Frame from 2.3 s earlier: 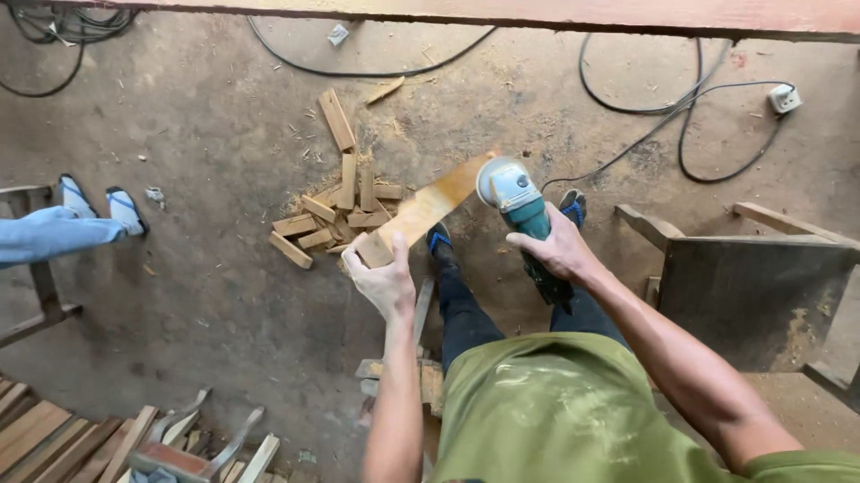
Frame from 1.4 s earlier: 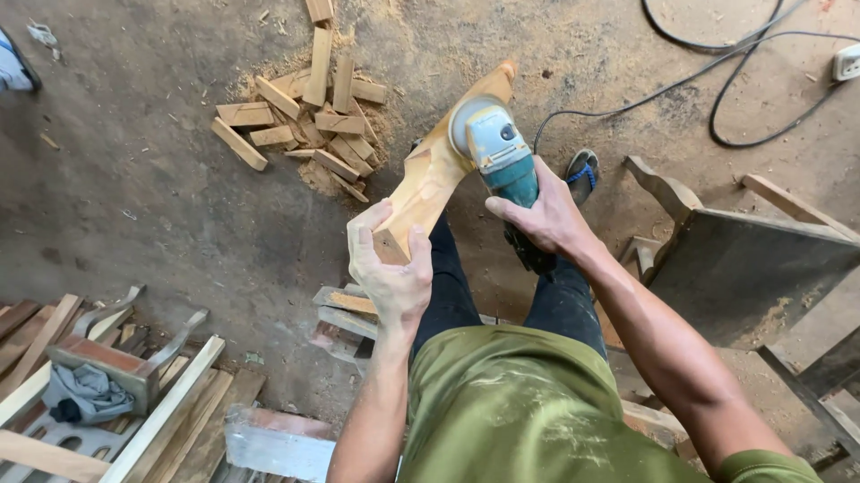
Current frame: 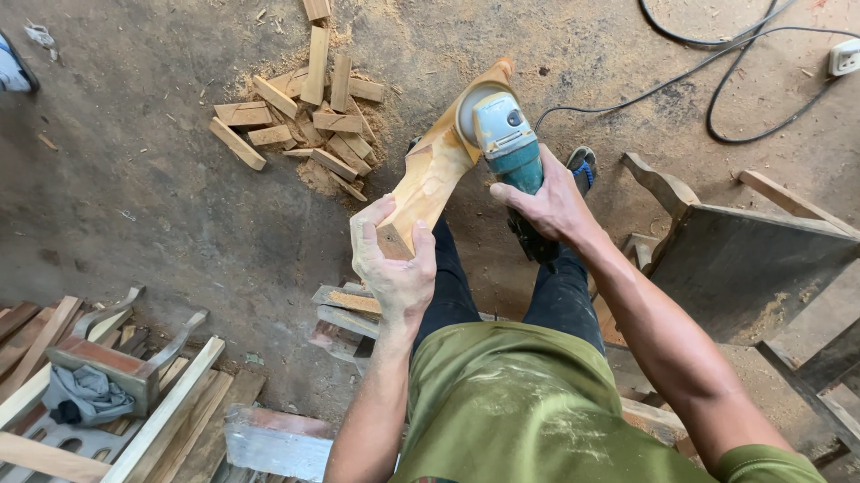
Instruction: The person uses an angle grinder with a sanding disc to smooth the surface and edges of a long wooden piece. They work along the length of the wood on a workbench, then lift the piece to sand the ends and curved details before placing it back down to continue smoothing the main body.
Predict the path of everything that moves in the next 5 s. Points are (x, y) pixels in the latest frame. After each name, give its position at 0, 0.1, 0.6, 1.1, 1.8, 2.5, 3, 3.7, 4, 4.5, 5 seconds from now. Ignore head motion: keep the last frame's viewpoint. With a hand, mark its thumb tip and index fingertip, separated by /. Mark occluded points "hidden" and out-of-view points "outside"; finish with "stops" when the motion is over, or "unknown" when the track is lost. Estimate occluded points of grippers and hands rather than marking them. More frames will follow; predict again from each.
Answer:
right hand: (492, 188)/(517, 161) (489, 189)/(513, 162) (479, 193)/(500, 164) (485, 189)/(508, 162) (483, 195)/(506, 167) (489, 189)/(513, 163) (486, 196)/(508, 167) (489, 195)/(510, 168) (497, 193)/(519, 166) (488, 195)/(511, 169) (494, 189)/(516, 164)

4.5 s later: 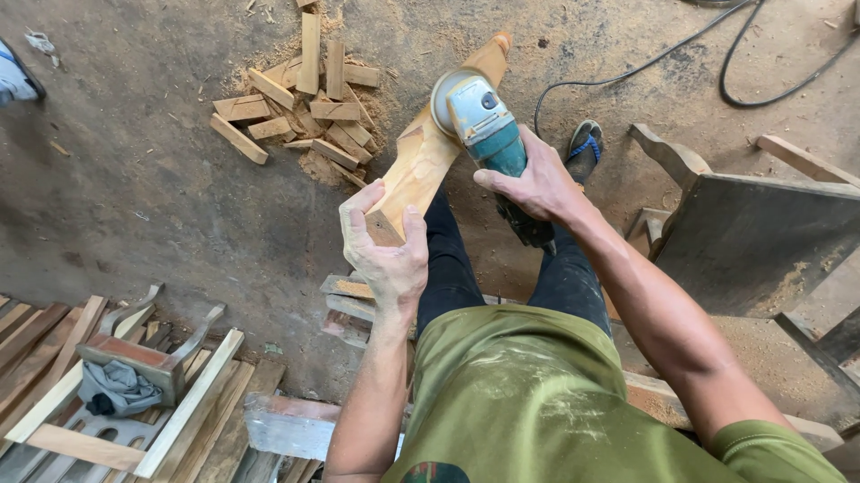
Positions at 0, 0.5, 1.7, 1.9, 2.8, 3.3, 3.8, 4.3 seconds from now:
teal angle grinder: (497, 150) (510, 144) (513, 153) (516, 155) (516, 163) (509, 169) (516, 166) (515, 161)
right hand: (475, 175)/(499, 147) (482, 169)/(505, 141) (485, 176)/(509, 149) (486, 178)/(510, 150) (494, 188)/(516, 159) (487, 195)/(509, 166) (494, 192)/(517, 163) (492, 187)/(513, 156)

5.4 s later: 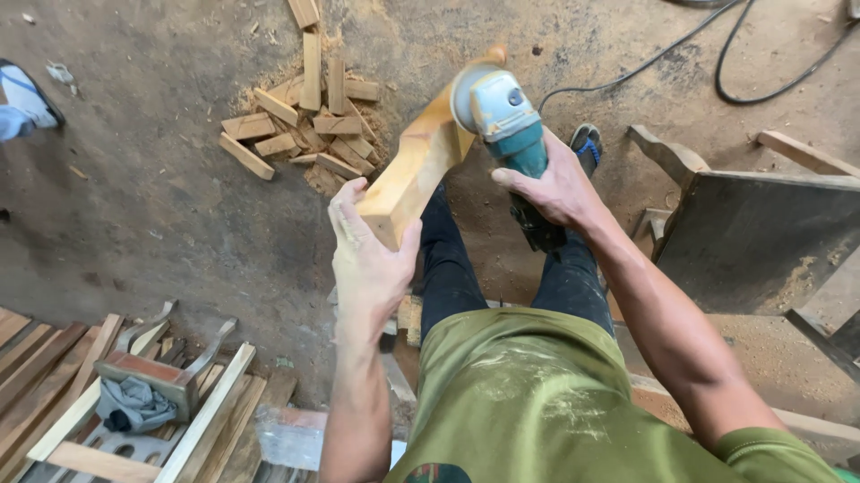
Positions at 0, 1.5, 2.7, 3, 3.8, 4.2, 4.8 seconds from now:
teal angle grinder: (516, 148) outside outside outside outside outside outside
long shaped wooden post with turned end: (430, 150) outside outside outside outside outside outside
left hand: (414, 222)/(365, 182) outside outside outside outside outside outside
right hand: (490, 173)/(511, 141) outside outside outside outside outside outside

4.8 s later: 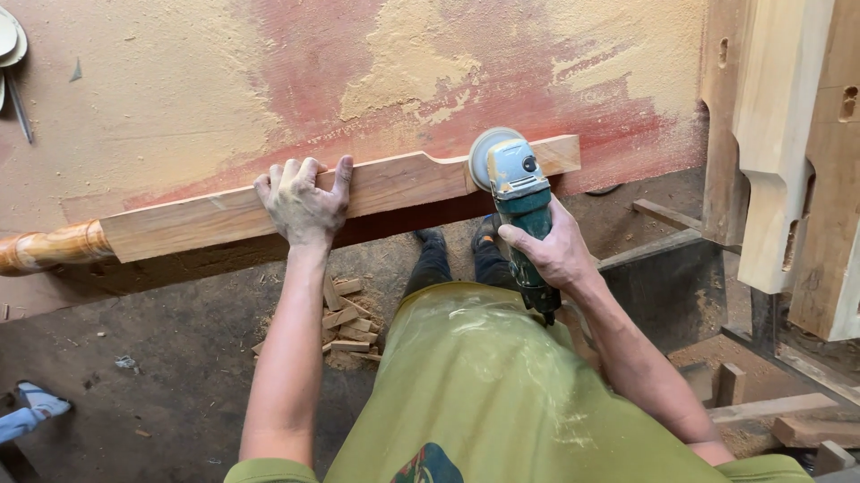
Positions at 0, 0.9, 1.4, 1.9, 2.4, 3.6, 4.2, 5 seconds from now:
teal angle grinder: (524, 215) (551, 219) (523, 224) (524, 225) (545, 223) (557, 226) (526, 233) (537, 232)
long shaped wooden post with turned end: (301, 203) (302, 204) (304, 205) (305, 205) (303, 205) (349, 193) (354, 192) (356, 195)
right hand: (496, 230)/(516, 209) (520, 229)/(545, 213) (499, 241)/(518, 221) (493, 240)/(515, 219) (515, 234)/(541, 218) (530, 241)/(551, 220) (499, 246)/(517, 227) (516, 247)/(538, 229)

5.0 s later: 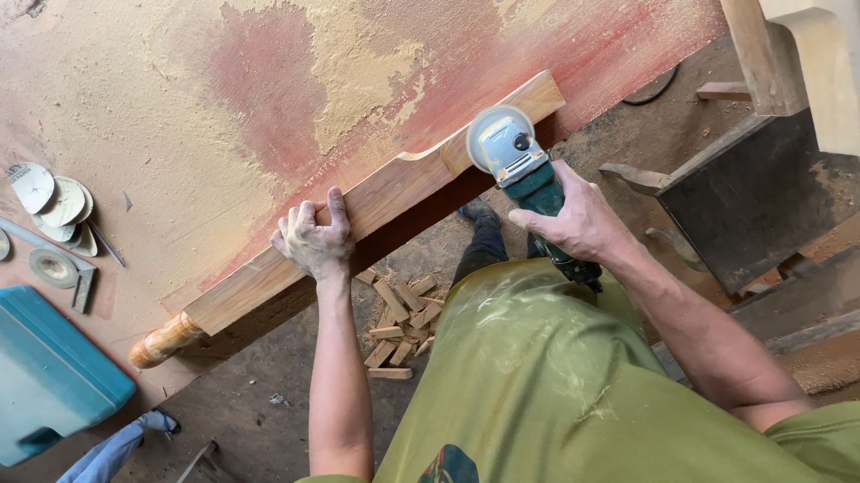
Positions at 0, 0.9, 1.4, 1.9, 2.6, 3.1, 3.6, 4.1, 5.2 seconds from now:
teal angle grinder: (533, 190) (613, 151) (530, 187) (567, 170) (604, 150) (571, 179) (544, 196) (556, 186) (509, 182)
right hand: (513, 215)/(536, 186) (577, 168)/(608, 143) (510, 202)/(529, 177) (540, 178)/(562, 159) (578, 151)/(602, 138) (549, 186)/(572, 167) (524, 205)/(545, 184) (535, 196)/(557, 175) (484, 200)/(507, 176)

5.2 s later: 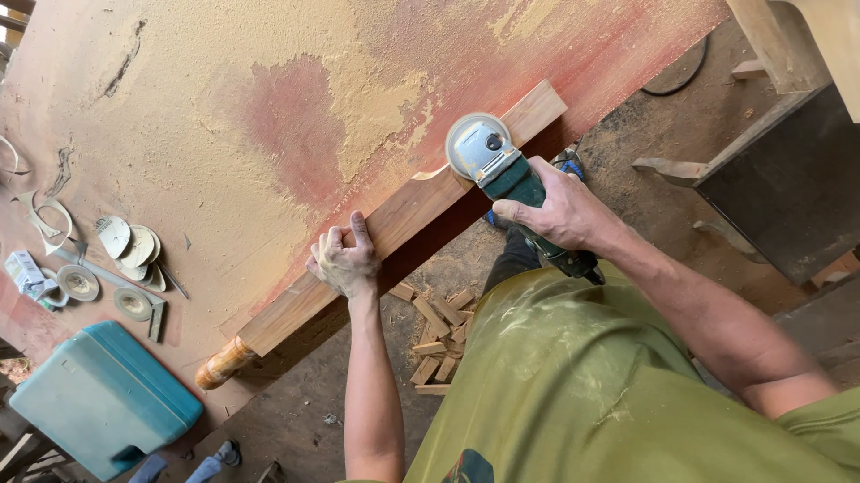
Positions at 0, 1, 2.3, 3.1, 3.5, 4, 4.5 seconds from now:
teal angle grinder: (515, 188) (557, 159) (514, 178) (535, 174) (518, 194) (522, 195) (534, 189)
right hand: (491, 208)/(514, 183) (531, 171)/(557, 152) (488, 199)/(515, 175) (513, 189)/(537, 169) (498, 215)/(517, 194) (501, 213)/(522, 191) (508, 206)/(531, 181)

